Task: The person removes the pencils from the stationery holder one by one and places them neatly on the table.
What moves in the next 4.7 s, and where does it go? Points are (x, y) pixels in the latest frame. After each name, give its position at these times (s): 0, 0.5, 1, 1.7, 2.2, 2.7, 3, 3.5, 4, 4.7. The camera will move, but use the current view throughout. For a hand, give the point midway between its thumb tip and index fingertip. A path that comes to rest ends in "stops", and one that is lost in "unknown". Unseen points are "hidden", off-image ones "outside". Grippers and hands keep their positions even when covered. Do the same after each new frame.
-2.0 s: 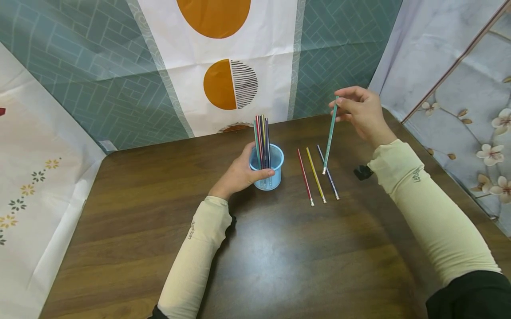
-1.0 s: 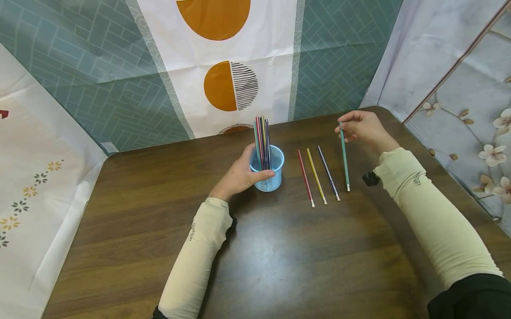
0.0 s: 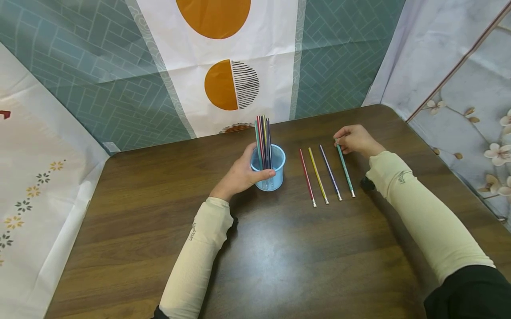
dark blue pencil: hidden hidden hidden hidden hidden hidden hidden (268, 144) (270, 144) (277, 137)
right hand: (335, 140) (332, 142) (330, 144) (326, 132) (293, 116) (269, 121) (267, 123) (265, 126) (268, 120) (286, 105)

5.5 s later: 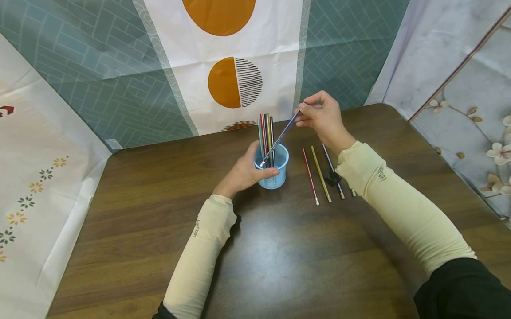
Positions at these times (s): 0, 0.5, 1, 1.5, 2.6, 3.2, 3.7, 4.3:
dark blue pencil: (281, 136) (289, 130) (298, 127) (308, 125) (338, 129) (353, 138) (356, 152) (358, 167)
right hand: (301, 103) (310, 98) (319, 96) (331, 93) (348, 93) (350, 103) (348, 120) (345, 139)

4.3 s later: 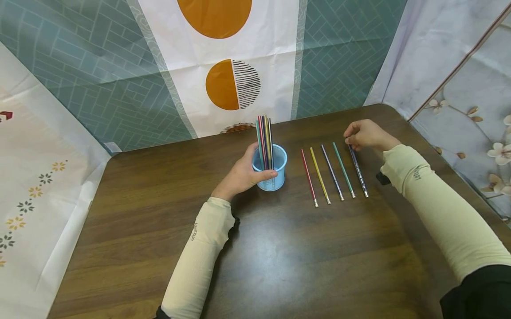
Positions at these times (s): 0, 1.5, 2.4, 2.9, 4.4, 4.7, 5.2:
dark blue pencil: (358, 168) (359, 166) (357, 168) (358, 168) hidden hidden (350, 180)
right hand: (344, 139) (343, 142) (343, 142) (343, 141) (268, 120) (270, 122) (275, 123)

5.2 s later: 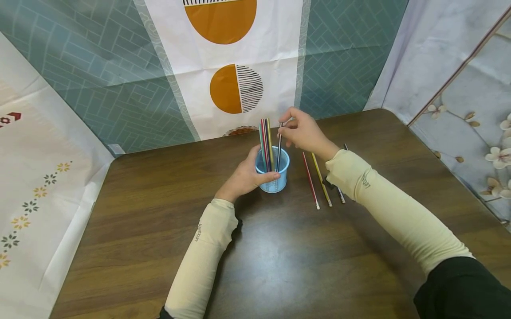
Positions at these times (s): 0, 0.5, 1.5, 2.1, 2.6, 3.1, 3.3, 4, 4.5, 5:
dark blue pencil: (279, 147) (279, 145) (283, 142) (306, 119) (331, 121) (330, 133) (330, 137) (352, 142) (372, 153) (371, 169)
right hand: (278, 126) (279, 121) (295, 113) (327, 93) (347, 91) (337, 102) (335, 105) (348, 109) (365, 124) (358, 142)

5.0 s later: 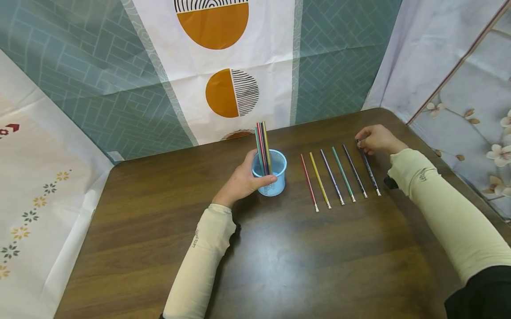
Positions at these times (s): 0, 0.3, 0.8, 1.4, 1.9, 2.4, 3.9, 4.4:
right hand: (356, 142) (353, 144) (353, 146) (351, 145) (354, 132) (328, 118) (268, 127) (276, 121)

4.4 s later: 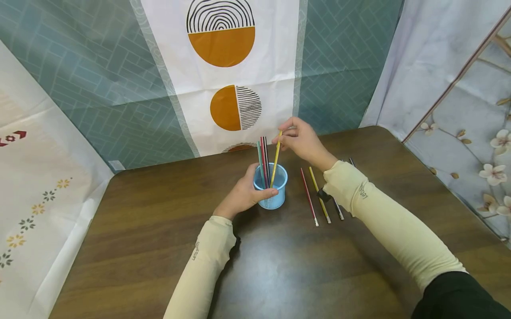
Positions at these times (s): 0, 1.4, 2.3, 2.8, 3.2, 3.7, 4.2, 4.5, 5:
yellow pencil: (276, 159) (288, 148) (310, 144) (320, 145) (328, 150) (347, 155) (364, 157) (366, 158) (371, 161)
right hand: (278, 134) (306, 123) (329, 117) (338, 116) (339, 119) (345, 121) (352, 124) (353, 125) (356, 131)

